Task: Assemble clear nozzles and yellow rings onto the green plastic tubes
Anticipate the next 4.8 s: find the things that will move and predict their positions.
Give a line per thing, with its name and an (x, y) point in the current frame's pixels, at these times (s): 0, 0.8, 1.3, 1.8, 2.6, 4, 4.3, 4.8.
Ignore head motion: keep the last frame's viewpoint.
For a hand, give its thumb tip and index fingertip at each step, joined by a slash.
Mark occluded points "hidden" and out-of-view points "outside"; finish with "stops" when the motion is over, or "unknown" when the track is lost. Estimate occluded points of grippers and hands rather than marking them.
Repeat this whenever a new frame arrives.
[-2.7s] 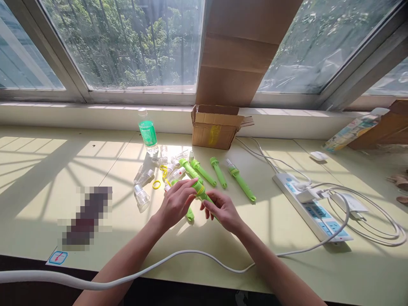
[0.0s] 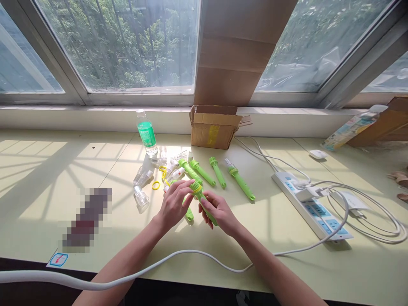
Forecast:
yellow ring: (198, 190) (199, 188) (201, 192) (200, 191) (205, 186) (200, 193) (202, 194) (197, 194)
white spray nozzle: hidden hidden hidden hidden (172, 176) (172, 177) (190, 179) (188, 181)
left hand: (191, 196)/(195, 192) (192, 195)/(195, 192) (201, 205)/(199, 195) (194, 197)/(194, 194) (177, 177)/(178, 171) (177, 186)/(168, 165) (194, 185)/(192, 170) (193, 185)/(189, 171)
right hand: (202, 199)/(198, 202) (200, 200)/(203, 195) (205, 197)/(199, 203) (203, 200)/(196, 191) (207, 195)/(201, 189) (200, 201)/(197, 190) (201, 203)/(198, 189) (194, 208)/(198, 201)

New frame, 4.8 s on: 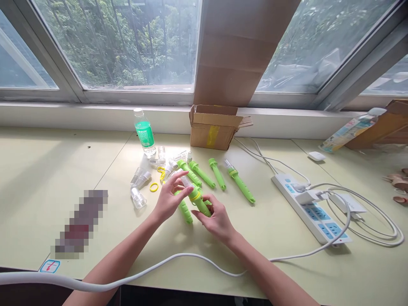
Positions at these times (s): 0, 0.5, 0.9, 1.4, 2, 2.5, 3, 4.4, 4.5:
clear plastic cap: (138, 199) (138, 199) (138, 199) (141, 199) (154, 189) (178, 167) (184, 180) stops
left hand: (193, 188)/(189, 173) (188, 190)/(185, 174) (179, 183)/(179, 174) (144, 195)/(140, 193) (157, 196)/(152, 181) (187, 174)/(173, 160) (191, 190)/(179, 174) (190, 188)/(177, 171) (190, 187)/(177, 171)
right hand: (193, 211)/(198, 204) (194, 210)/(193, 204) (197, 208)/(198, 202) (199, 205)/(199, 200) (196, 208)/(195, 203) (199, 204)/(197, 198) (196, 207)/(196, 199) stops

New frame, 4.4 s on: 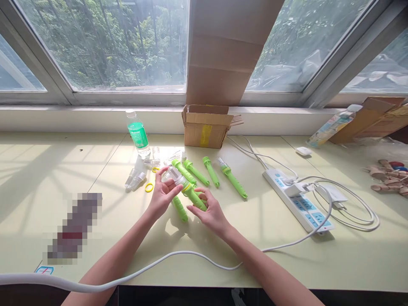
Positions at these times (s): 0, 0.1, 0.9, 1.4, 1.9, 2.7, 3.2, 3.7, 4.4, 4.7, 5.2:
left hand: (183, 186)/(171, 170) (183, 185)/(171, 170) (182, 185)/(170, 169) (182, 185)/(168, 168) (182, 184)/(167, 169) (180, 185)/(173, 172) (180, 183)/(176, 173) (179, 185)/(178, 176) (177, 182)/(179, 180) stops
right hand: (190, 205)/(194, 196) (189, 206)/(195, 198) (193, 200)/(193, 206) (192, 202)/(194, 200) (194, 199)/(196, 207) (192, 201)/(195, 213) (194, 203)/(191, 197) (195, 197)/(199, 211) (192, 203)/(195, 210) (194, 199)/(200, 212) (196, 201)/(195, 190)

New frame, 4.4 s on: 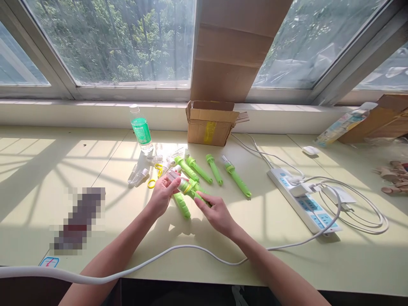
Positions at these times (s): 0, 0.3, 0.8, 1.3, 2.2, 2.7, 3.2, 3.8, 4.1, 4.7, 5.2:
green plastic tube: (196, 196) (198, 200) (196, 193) (194, 196) (196, 196) (198, 201) (196, 193) (194, 197) (194, 197) (208, 185) (227, 177)
yellow ring: (188, 188) (189, 189) (190, 186) (187, 189) (189, 190) (189, 189) (189, 186) (186, 190) (187, 190) (202, 174) (223, 167)
white spray nozzle: (178, 180) (179, 180) (179, 180) (177, 180) (179, 181) (180, 180) (179, 181) (176, 181) (177, 181) (194, 165) (219, 161)
clear plastic cap: (175, 178) (176, 179) (176, 178) (175, 179) (177, 180) (178, 178) (177, 179) (174, 180) (175, 179) (192, 163) (219, 160)
left hand: (181, 179)/(182, 177) (180, 179)/(182, 174) (182, 179)/(183, 175) (181, 178)/(183, 177) (181, 178)/(183, 177) (179, 177)/(183, 174) (180, 177)/(180, 172) (179, 177)/(180, 174) (179, 178)/(180, 172) (182, 181)/(184, 180) (191, 195)/(193, 196)
right hand: (196, 200)/(198, 208) (198, 196)/(203, 210) (199, 198)/(198, 188) (196, 197)/(201, 209) (195, 203)/(195, 201) (195, 197)/(194, 209) (197, 198)/(196, 188) (192, 203)/(191, 193) (191, 203)/(188, 195) (209, 193)/(208, 178) (232, 187)/(230, 173)

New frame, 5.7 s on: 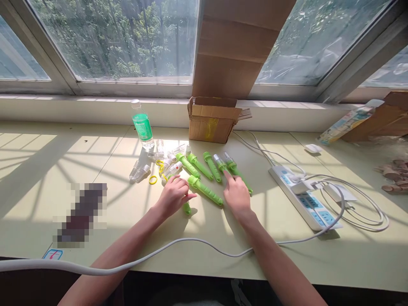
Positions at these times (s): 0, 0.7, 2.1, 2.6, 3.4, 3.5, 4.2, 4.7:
left hand: (195, 195)/(188, 199) (198, 199)/(190, 201) (189, 186)/(186, 189) (191, 187)/(185, 182) (164, 180)/(168, 179) (161, 181)/(163, 180) (156, 183)/(161, 174) (160, 179)/(165, 177)
right hand: (231, 184)/(224, 172) (221, 182)/(221, 173) (208, 186)/(203, 176) (208, 186)/(204, 177) (210, 184)/(208, 176) stops

